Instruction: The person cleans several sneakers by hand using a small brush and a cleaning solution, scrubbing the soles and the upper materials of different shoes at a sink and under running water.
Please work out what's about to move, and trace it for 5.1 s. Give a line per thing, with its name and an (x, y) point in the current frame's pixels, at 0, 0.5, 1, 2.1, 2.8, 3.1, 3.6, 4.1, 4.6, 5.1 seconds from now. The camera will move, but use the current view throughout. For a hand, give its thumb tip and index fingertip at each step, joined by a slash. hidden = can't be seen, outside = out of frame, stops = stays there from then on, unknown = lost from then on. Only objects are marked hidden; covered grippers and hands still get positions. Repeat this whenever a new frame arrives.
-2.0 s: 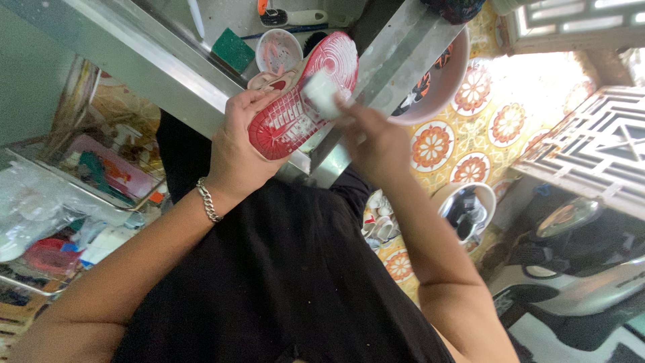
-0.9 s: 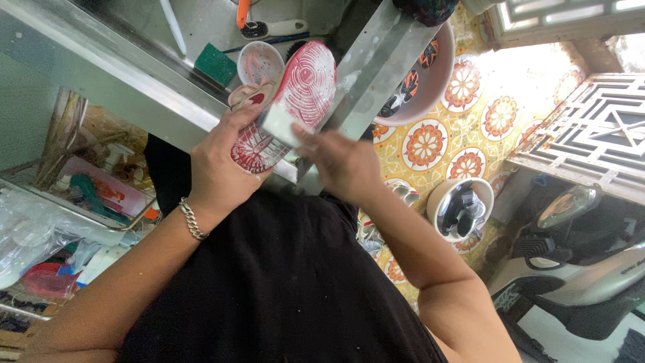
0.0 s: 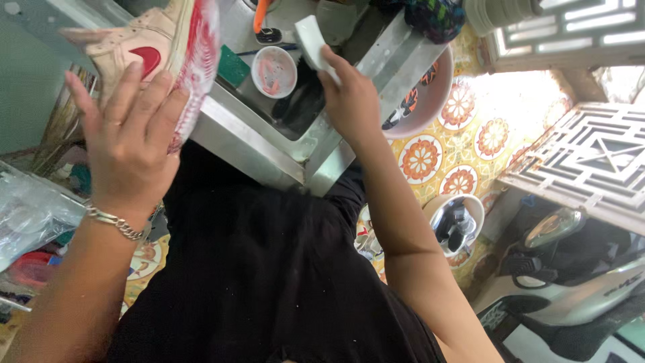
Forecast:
white and pink sneaker with red swoosh: (161, 55) (165, 80) (201, 90) (263, 97) (267, 90) (270, 90) (277, 104) (275, 109) (280, 103) (288, 104)
white scrub brush: (315, 45) (278, 68) (306, 64) (295, 118) (270, 122) (264, 118) (270, 111) (295, 102) (274, 132) (268, 123)
left hand: (178, 115)/(182, 96) (191, 143)/(117, 110) (217, 153)/(155, 86) (261, 167)/(240, 86) (262, 160)/(239, 83) (274, 162)/(246, 84) (279, 154)/(255, 93) (284, 154)/(273, 118) (281, 153)/(275, 116) (278, 158)/(268, 102)
right hand: (322, 76)/(327, 51) (290, 78)/(291, 72) (320, 100)/(312, 60) (308, 144)/(299, 125) (302, 136)/(291, 119) (291, 139)/(284, 116) (288, 136)/(286, 111) (309, 129)/(307, 108) (303, 148)/(296, 126) (299, 142)/(299, 124)

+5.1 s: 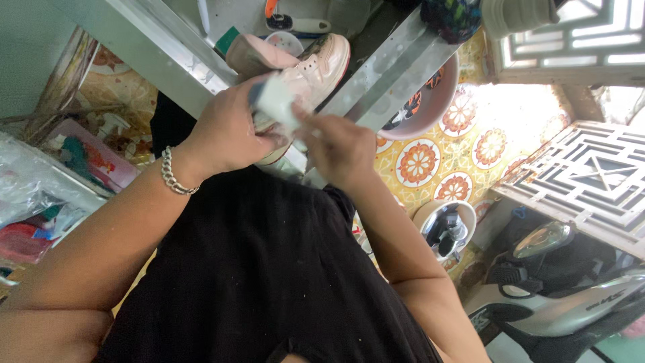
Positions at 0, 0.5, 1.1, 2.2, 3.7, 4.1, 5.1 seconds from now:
white and pink sneaker with red swoosh: (298, 86) (293, 94) (301, 92) (293, 81) (198, 45) (264, 50) (270, 64)
white scrub brush: (277, 103) (309, 81) (326, 85) (314, 110) (313, 53) (281, 123) (288, 115)
left hand: (285, 140)/(279, 83) (284, 138)/(285, 83) (289, 139)/(289, 77) (286, 148)/(278, 109) (230, 135)/(227, 96) (275, 131)/(284, 86) (269, 136)/(275, 94)
right hand: (307, 126)/(308, 107) (320, 119)/(322, 95) (344, 116)/(346, 90) (328, 140)/(322, 119) (326, 85)/(326, 62) (310, 143)/(312, 121) (313, 141)/(311, 119)

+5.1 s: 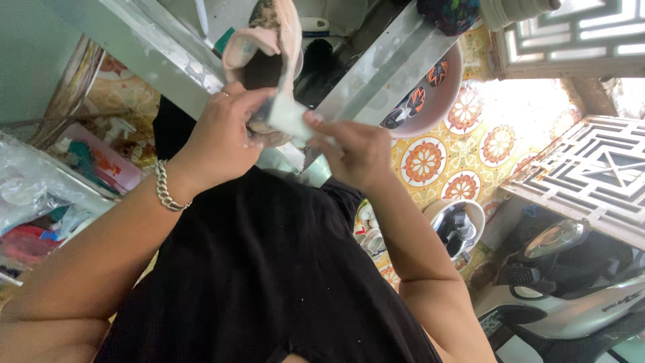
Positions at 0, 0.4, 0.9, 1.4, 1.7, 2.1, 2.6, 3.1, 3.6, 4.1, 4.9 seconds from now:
white and pink sneaker with red swoosh: (270, 66) (273, 70) (268, 71) (271, 69) (267, 71) (260, 74) (254, 66) (248, 58) (249, 58) (243, 60) (244, 82)
white scrub brush: (289, 116) (310, 98) (290, 96) (261, 130) (266, 124) (296, 103) (316, 97) (309, 95) (319, 96) (312, 88) (293, 45)
left hand: (271, 137)/(276, 95) (263, 141)/(273, 100) (261, 146)/(264, 97) (265, 148)/(260, 101) (260, 146)/(248, 95) (260, 144)/(253, 94) (273, 126)/(250, 71) (276, 120)/(239, 56) (275, 129)/(238, 66) (271, 125)/(245, 66) (272, 143)/(248, 108)
right hand: (315, 141)/(312, 120) (322, 127)/(324, 102) (306, 122)/(306, 97) (297, 133)/(298, 120) (296, 134)/(292, 110) (307, 130)/(306, 107) (326, 129)/(328, 106) (331, 118)/(333, 96) (329, 126)/(335, 103) (329, 120)/(331, 94) (308, 66)/(311, 52)

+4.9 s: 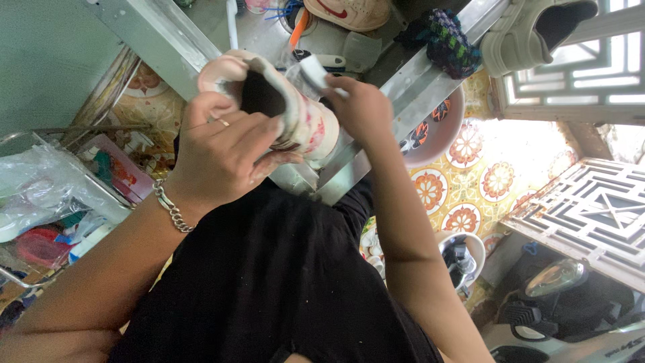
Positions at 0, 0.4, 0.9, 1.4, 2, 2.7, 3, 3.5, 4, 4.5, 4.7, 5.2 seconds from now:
white and pink sneaker with red swoosh: (277, 106) (254, 98) (262, 98) (260, 97) (261, 96) (273, 97) (299, 133) (297, 144) (291, 145) (290, 142) stops
white scrub brush: (314, 76) (355, 127) (349, 146) (355, 133) (337, 147) (365, 123) (373, 129) (371, 135) (361, 133) (354, 133) (330, 150) (313, 162)
left hand: (296, 161)/(277, 128) (318, 144)/(313, 135) (325, 148)/(327, 133) (330, 149)/(320, 130) (323, 148)/(334, 128) (335, 103)/(339, 105) (357, 109)/(333, 117) (350, 104)/(334, 103) (338, 108)/(328, 103) (343, 111)/(330, 91) (338, 111)/(321, 103) (338, 109)/(329, 105)
right hand: (327, 95)/(330, 83) (365, 153)/(370, 134) (360, 167)/(365, 148) (360, 159)/(367, 140) (353, 165)/(362, 146) (363, 151)/(372, 135) (377, 154)/(386, 138) (373, 167)/(376, 147) (365, 155)/(370, 139) (364, 155)/(369, 138) (357, 166)/(360, 149) (340, 178)/(344, 158)

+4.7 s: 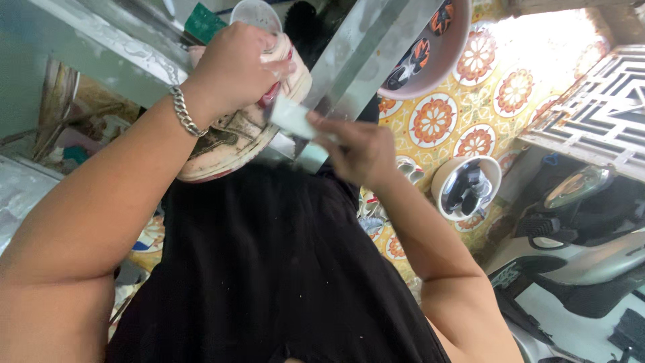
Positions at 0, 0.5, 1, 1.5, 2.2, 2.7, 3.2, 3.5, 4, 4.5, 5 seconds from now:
white scrub brush: (292, 117) (274, 135) (296, 112) (310, 98) (284, 139) (281, 131) (288, 127) (283, 137) (318, 91) (297, 115) (274, 138)
left hand: (292, 68)/(271, 62) (290, 67)/(280, 62) (292, 68)/(272, 59) (295, 70)/(272, 72) (298, 70)/(275, 68) (292, 67)/(276, 63) (291, 54)/(261, 62) (294, 52)/(266, 61) (294, 54)/(268, 62) (294, 63)/(273, 62) (290, 61)/(271, 62)
right hand: (327, 129)/(325, 109) (309, 147)/(307, 124) (328, 142)/(312, 122) (324, 127)/(323, 105) (327, 141)/(316, 126) (314, 147)/(312, 126) (316, 155)/(308, 134) (312, 160)/(307, 140) (324, 126)/(325, 102) (322, 127)/(318, 108) (314, 144)/(309, 127)

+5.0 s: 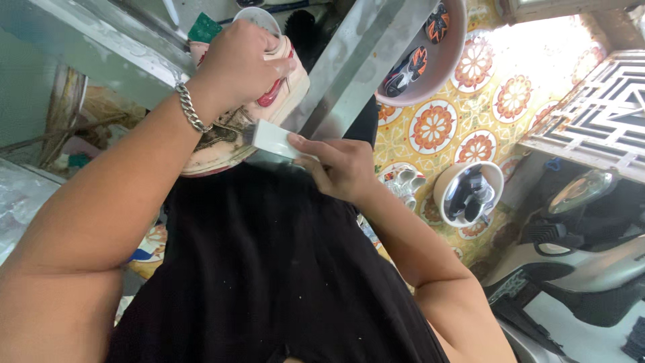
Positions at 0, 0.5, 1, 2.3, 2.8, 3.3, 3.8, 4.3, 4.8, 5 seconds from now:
white and pink sneaker with red swoosh: (247, 111) (241, 91) (231, 77) (245, 75) (246, 70) (227, 77) (89, 77) (177, 77) (202, 55) (200, 60)
white scrub brush: (274, 140) (294, 102) (283, 124) (292, 127) (270, 152) (307, 87) (251, 42) (329, 25) (326, 106) (329, 102)
left hand: (291, 65)/(272, 66) (253, 72)/(250, 31) (256, 141)/(226, 90) (257, 141)/(257, 82) (263, 139)/(250, 82) (258, 130)/(229, 67) (190, 118)/(124, 71) (270, 112)/(254, 61) (300, 113)/(310, 65) (301, 109)/(306, 64)
right hand: (314, 147)/(309, 130) (312, 128)/(313, 106) (307, 150)/(302, 126) (317, 142)/(312, 121) (306, 159)/(302, 141) (320, 112)/(324, 90) (270, 55)/(270, 51) (347, 72)/(336, 14) (351, 132)/(362, 93) (349, 123)/(359, 92)

